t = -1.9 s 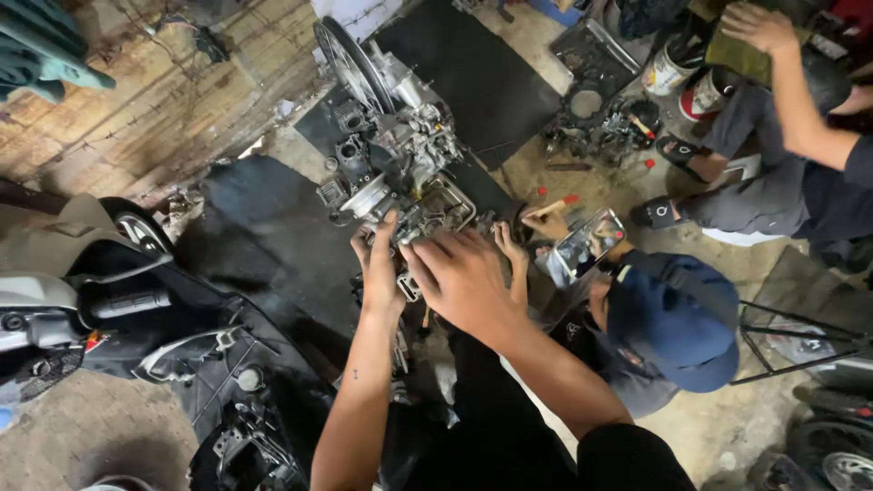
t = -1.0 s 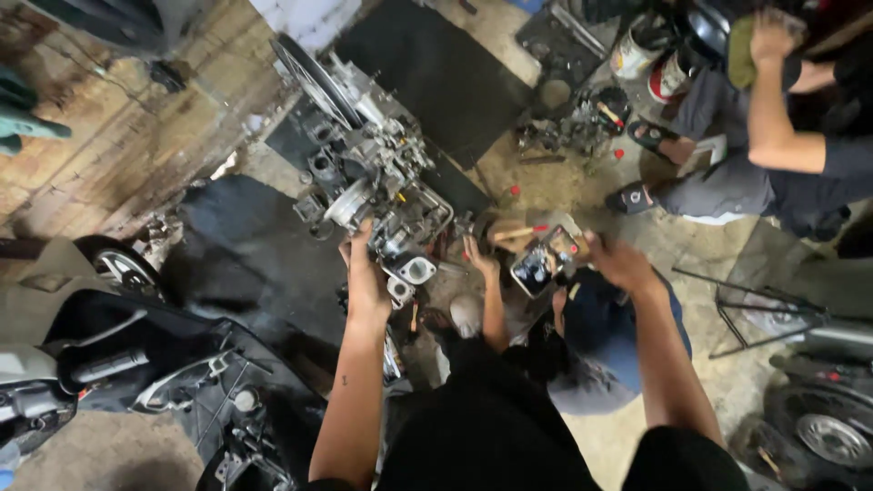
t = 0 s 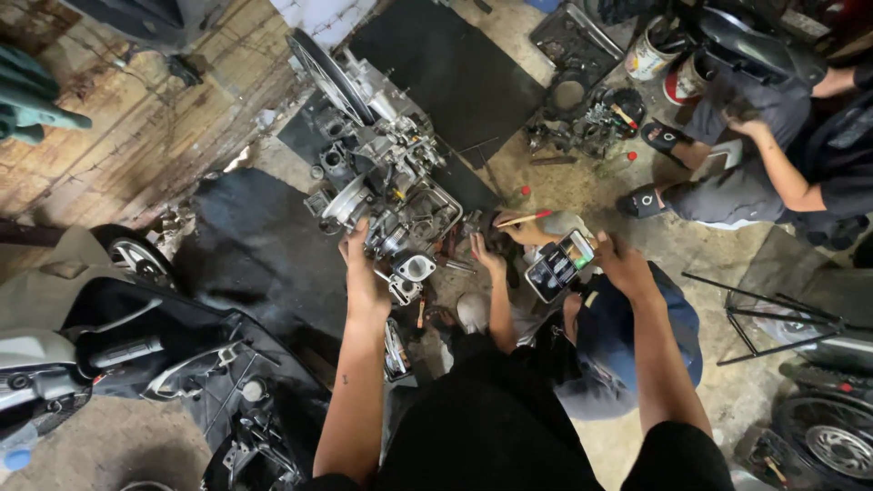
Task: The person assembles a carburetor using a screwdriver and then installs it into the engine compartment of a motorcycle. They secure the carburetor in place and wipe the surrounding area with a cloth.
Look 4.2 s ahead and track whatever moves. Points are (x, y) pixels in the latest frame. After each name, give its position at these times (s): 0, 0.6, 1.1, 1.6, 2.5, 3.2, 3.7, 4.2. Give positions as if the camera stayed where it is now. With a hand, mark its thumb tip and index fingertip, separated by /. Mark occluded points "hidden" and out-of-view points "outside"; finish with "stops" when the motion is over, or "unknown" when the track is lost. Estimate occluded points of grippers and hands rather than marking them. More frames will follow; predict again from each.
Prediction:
silver carburetor with flared intake: (374, 232) (319, 299) (238, 455) outside outside outside outside outside
left hand: (358, 226)/(356, 231) (301, 281)/(304, 284) (210, 464)/(232, 460) outside outside outside outside outside
right hand: (600, 231)/(599, 239) (374, 312)/(354, 295) outside outside outside outside outside outside

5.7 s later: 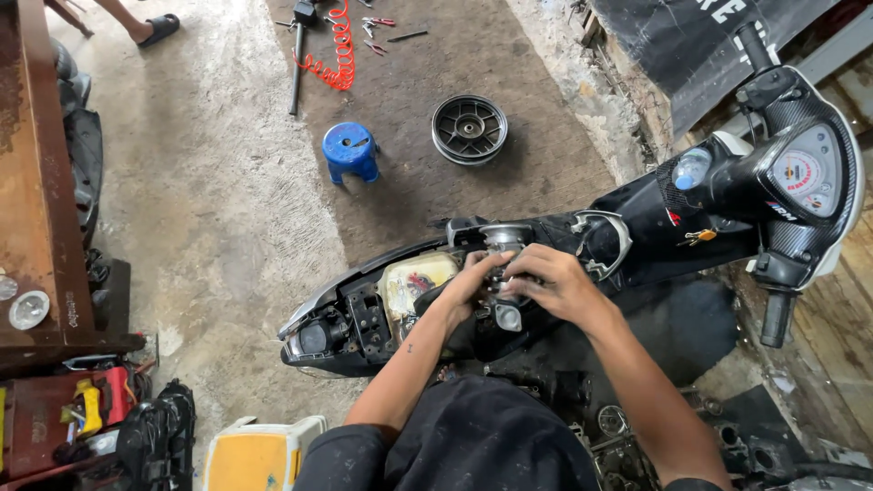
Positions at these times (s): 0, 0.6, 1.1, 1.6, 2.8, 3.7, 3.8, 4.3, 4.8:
silver carburetor with flared intake: (505, 267) (513, 255) (511, 246) (504, 254) (485, 261) (531, 249) (539, 251) (538, 257) (511, 232)
thin silver wrench: hidden hidden hidden hidden (519, 240) (581, 245) (592, 253) (591, 265) (566, 234)
left hand: (511, 251)/(495, 253) (516, 246)/(501, 248) (515, 242)/(497, 244) (510, 245)/(492, 245) (494, 252)/(473, 251) (545, 254)/(513, 242) (553, 256)/(521, 244) (554, 265)/(520, 251) (534, 241)/(496, 231)
right hand: (502, 287)/(501, 278) (501, 278)/(505, 277) (500, 287)/(503, 283) (497, 300)/(502, 293) (538, 236)/(537, 239) (598, 252)/(605, 272) (603, 258)/(613, 275) (608, 269)/(615, 293) (587, 241)/(589, 257)

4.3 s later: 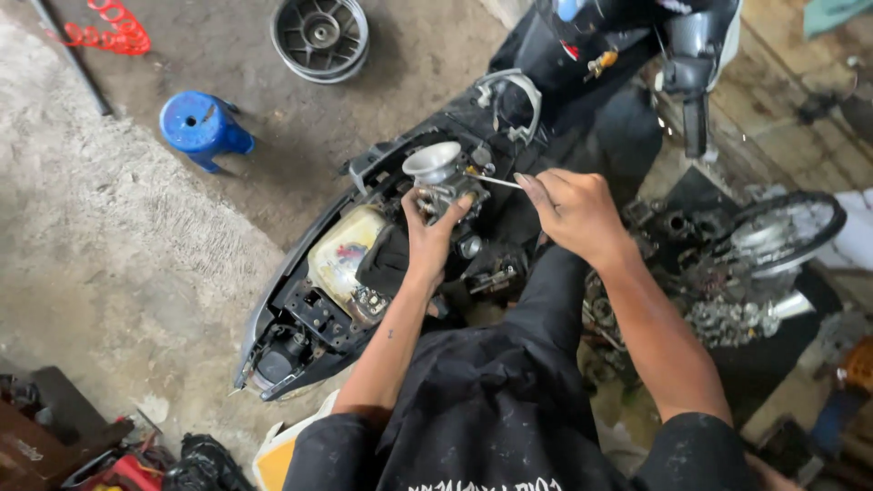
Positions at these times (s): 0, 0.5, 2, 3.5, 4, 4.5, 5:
silver carburetor with flared intake: (449, 191) (407, 177) (419, 159) (433, 147) (431, 156) stops
thin silver wrench: (503, 183) (464, 161) (435, 116) (439, 111) (453, 77) (467, 43) (469, 40)
left hand: (467, 196)/(428, 189) (435, 179)/(392, 180) (431, 142)/(396, 169) (436, 135)/(408, 148) (433, 144)/(404, 153) (447, 150)/(414, 155) (435, 145)/(422, 150)
right hand: (523, 182)/(539, 201) (488, 160)/(499, 175) (453, 102)/(448, 109) (446, 110)/(435, 115) (447, 118)/(441, 121) (451, 120)/(446, 119) (460, 118)/(442, 124)

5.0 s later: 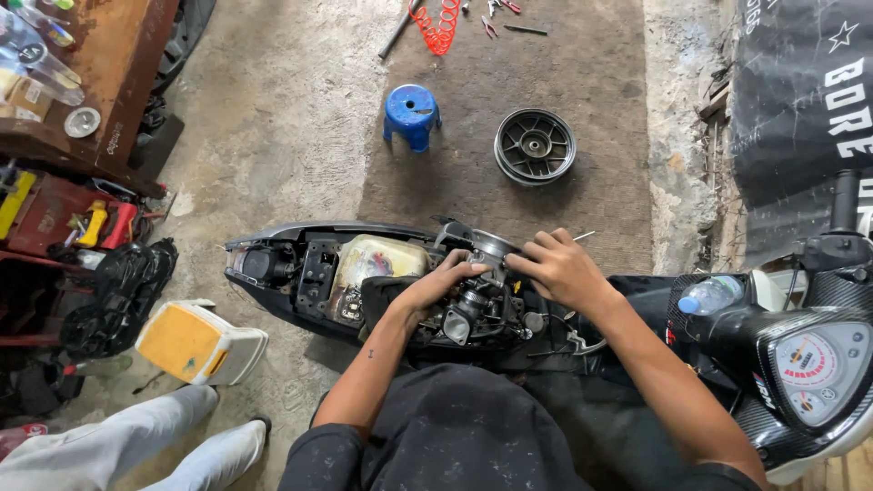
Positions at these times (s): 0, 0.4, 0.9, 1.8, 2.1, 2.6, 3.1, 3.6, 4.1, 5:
silver carburetor with flared intake: (480, 273) (479, 272) (476, 271) (464, 259) (462, 256) (470, 256) (465, 221) (468, 226) (473, 228) (468, 221)
thin silver wrench: (580, 237) (579, 238) (575, 250) (553, 252) (549, 238) hidden hidden hidden hidden hidden
left hand: (485, 263)/(480, 259) (487, 262)/(480, 257) (487, 266)/(473, 258) (468, 254)/(447, 242) (473, 250)/(452, 241) (477, 245)/(462, 244) (479, 213)/(455, 217) (484, 221)/(461, 225) (488, 221)/(467, 224) (479, 214)/(458, 218)
right hand: (522, 270)/(508, 260) (519, 269)/(508, 256) (514, 269)/(501, 257) (490, 257)/(483, 252) (489, 251)/(481, 245) (529, 217)/(523, 213) (497, 252)/(491, 248) (489, 256)/(486, 251) (491, 259)/(490, 254) (485, 252)/(489, 254)

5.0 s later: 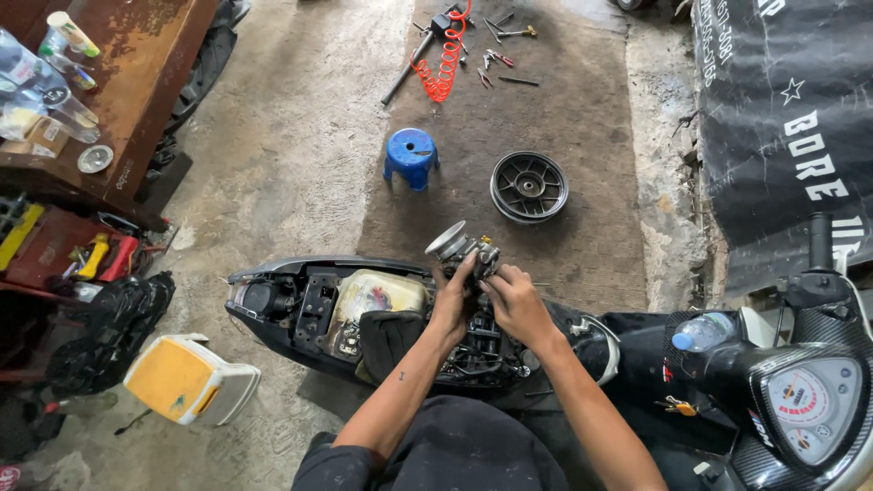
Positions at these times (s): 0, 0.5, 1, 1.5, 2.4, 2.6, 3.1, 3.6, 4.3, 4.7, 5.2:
silver carburetor with flared intake: (465, 256) (461, 254) (461, 251) (450, 254) (439, 279) (413, 297) (332, 357) (305, 378) (318, 365) (359, 345) (449, 322)
left hand: (476, 250)/(456, 254) (475, 251)/(451, 253) (481, 250)/(445, 246) (469, 244)/(420, 253) (452, 265)/(435, 277) (413, 276)/(402, 293) (318, 347)/(319, 358) (285, 376)/(292, 383) (304, 364)/(308, 369) (340, 343)/(355, 344) (448, 315)/(441, 319)
right hand: (482, 287)/(486, 289) (480, 285)/(484, 287) (486, 281)/(493, 284) (479, 280)/(482, 283) (470, 301)/(472, 299) (456, 295)/(456, 297) (407, 296)/(408, 301) (367, 302)/(371, 303) (365, 291)/(374, 294) (417, 314)/(418, 319) (490, 315)/(480, 322)

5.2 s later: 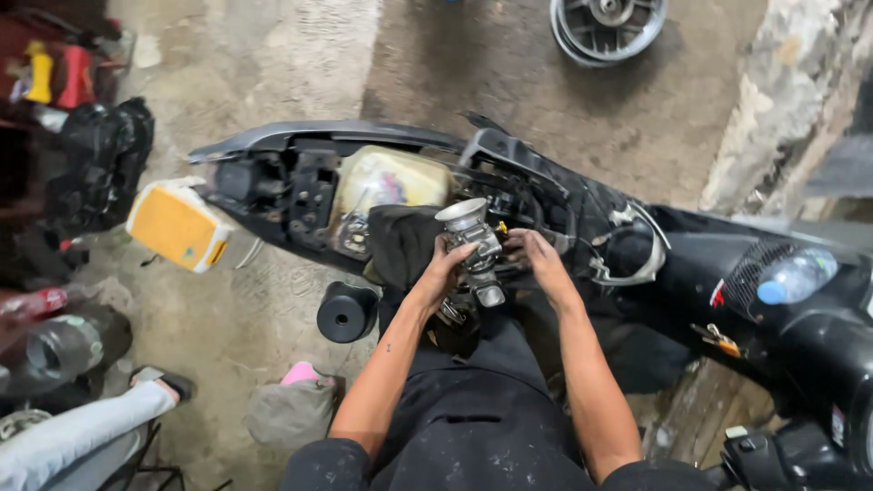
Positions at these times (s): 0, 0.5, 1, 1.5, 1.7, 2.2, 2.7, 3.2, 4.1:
silver carburetor with flared intake: (473, 245) (507, 238) (503, 236) (496, 242) (493, 253) (497, 255) (504, 263) (503, 241) (484, 227)
left hand: (474, 243)/(463, 235) (522, 249)/(497, 228) (505, 229)/(492, 231) (496, 250)/(486, 243) (478, 269)/(479, 253) (471, 262)/(489, 246) (445, 221)/(509, 225) (453, 240)/(482, 241) (497, 229)/(480, 229)
right hand: (525, 232)/(510, 232) (518, 251)/(512, 235) (501, 264)/(518, 235) (504, 276)/(521, 236) (517, 276)/(525, 240) (519, 284)/(522, 253) (520, 285)/(529, 245) (512, 265)/(531, 231) (495, 253)/(500, 225)

